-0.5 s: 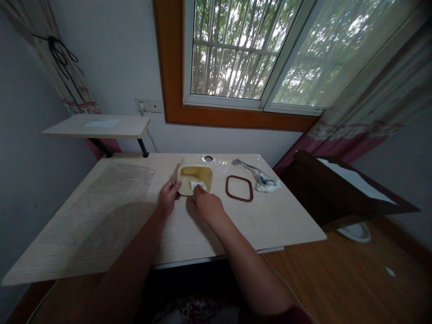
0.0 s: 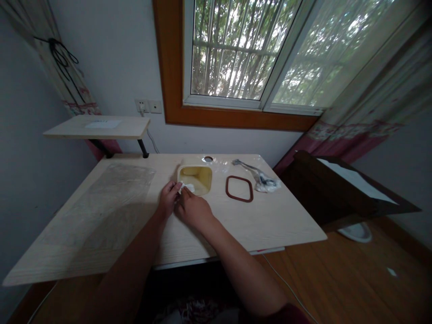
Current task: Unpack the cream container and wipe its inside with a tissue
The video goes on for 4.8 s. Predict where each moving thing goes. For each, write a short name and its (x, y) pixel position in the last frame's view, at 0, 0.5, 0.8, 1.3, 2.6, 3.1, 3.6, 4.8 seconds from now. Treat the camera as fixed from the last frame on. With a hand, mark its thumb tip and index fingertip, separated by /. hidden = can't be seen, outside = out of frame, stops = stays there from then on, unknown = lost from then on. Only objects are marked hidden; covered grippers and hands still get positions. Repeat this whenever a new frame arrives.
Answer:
white tissue: (187, 187) (199, 188) (193, 188) (200, 188) (185, 185) (182, 181) hidden (182, 184)
right hand: (180, 204)/(181, 189) (196, 205)/(197, 190) (189, 207)/(190, 191) (197, 206)/(199, 191) (183, 194)/(184, 194) (183, 184)/(185, 185) stops

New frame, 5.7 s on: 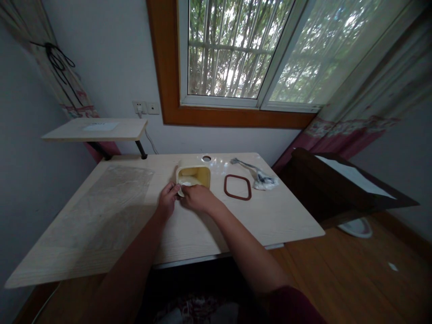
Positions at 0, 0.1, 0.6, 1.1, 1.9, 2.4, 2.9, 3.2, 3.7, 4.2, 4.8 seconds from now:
cream square container: (193, 180) (193, 180) (189, 175) (186, 172) (188, 176) (186, 175) (186, 175) (185, 176) (185, 176) (189, 175) (192, 175)
white tissue: (185, 185) (185, 189) (196, 185) (198, 177) (202, 178) (196, 183) (193, 183) (192, 183) (192, 183) (194, 181) (188, 185)
left hand: (180, 185)/(176, 191) (180, 185)/(176, 191) (177, 182)/(179, 182) (170, 180)/(168, 182) (174, 181)/(171, 185) (173, 181)/(171, 187) (173, 182)/(170, 186) (173, 182)/(170, 186) (174, 183)/(169, 185) (178, 183)/(177, 190) (180, 184)/(177, 193)
right hand: (184, 197)/(185, 193) (190, 200)/(185, 195) (200, 192)/(196, 188) (203, 182)/(200, 180) (202, 185)/(202, 185) (199, 192)/(197, 189) (200, 191)/(195, 187) (199, 191)/(193, 187) (200, 191)/(194, 187) (200, 191)/(196, 185) (187, 194)/(187, 188)

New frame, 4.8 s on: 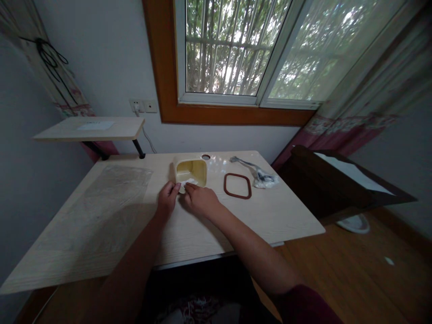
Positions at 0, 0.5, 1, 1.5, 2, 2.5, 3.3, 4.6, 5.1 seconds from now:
white tissue: (186, 184) hidden hidden hidden (177, 177) (178, 176) hidden hidden hidden
left hand: (179, 184)/(176, 193) (178, 184)/(175, 193) (177, 184)/(175, 193) (176, 181)/(176, 189) (175, 182)/(174, 190) (173, 182)/(173, 190) (177, 183)/(174, 193) (175, 183)/(175, 191) (168, 183)/(170, 191)
right hand: (186, 195)/(185, 188) (185, 186)/(188, 185) unknown

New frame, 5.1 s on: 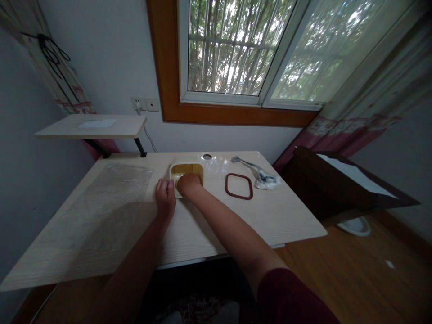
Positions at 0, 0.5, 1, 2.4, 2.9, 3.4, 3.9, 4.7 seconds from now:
right hand: (180, 183)/(183, 184) (179, 183)/(182, 184) (177, 183)/(177, 184) (191, 198)/(188, 190) (189, 199)/(187, 191) (190, 196)/(185, 191) stops

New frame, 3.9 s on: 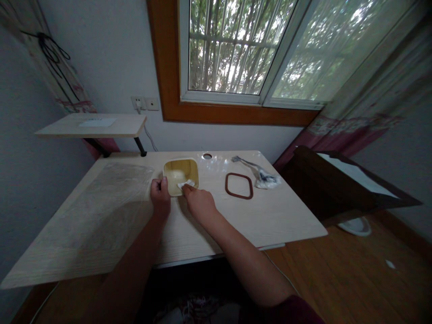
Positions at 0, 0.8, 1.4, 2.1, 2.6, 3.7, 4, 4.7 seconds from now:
cream square container: (181, 176) (181, 175) (182, 175) (188, 171) (192, 170) stops
white tissue: (186, 184) (186, 183) (186, 183) (191, 180) (193, 180) (196, 180) (190, 182) (201, 179)
left hand: (164, 178)/(165, 187) (164, 177)/(165, 184) (164, 177)/(166, 184) (174, 181)/(174, 185) (182, 183)/(179, 186) (183, 183)/(180, 186) stops
right hand: (190, 195)/(184, 191) (190, 195)/(186, 192) (191, 194)/(185, 189) (195, 191)/(189, 184) (194, 189)/(190, 185) (197, 192)/(193, 184) (194, 194)/(190, 185) (208, 189)/(202, 184)

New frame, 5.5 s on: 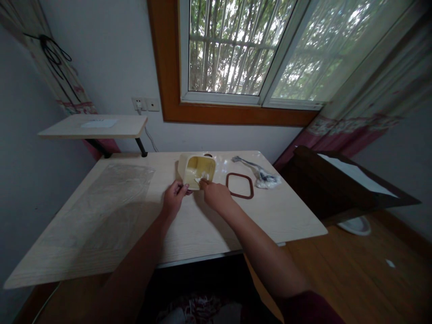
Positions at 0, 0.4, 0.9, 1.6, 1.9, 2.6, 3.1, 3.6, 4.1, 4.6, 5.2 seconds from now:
white tissue: (202, 179) (192, 185) (195, 182) (209, 168) (204, 178) (199, 181) hidden hidden hidden (179, 184) (179, 183)
left hand: (188, 185)/(185, 189) (188, 186)/(185, 189) (187, 185)/(184, 189) (188, 185)/(185, 188) (188, 185)/(185, 189) (187, 185)/(185, 188) (185, 185)/(183, 188) (184, 184)/(182, 188) (180, 182)/(180, 187) (176, 181)/(176, 187) (176, 180)/(178, 187)
right hand: (207, 189)/(202, 183) (198, 197)/(190, 184) (204, 197)/(195, 183) (215, 181)/(208, 168) (211, 191)/(204, 182) (201, 190)/(200, 190) unknown

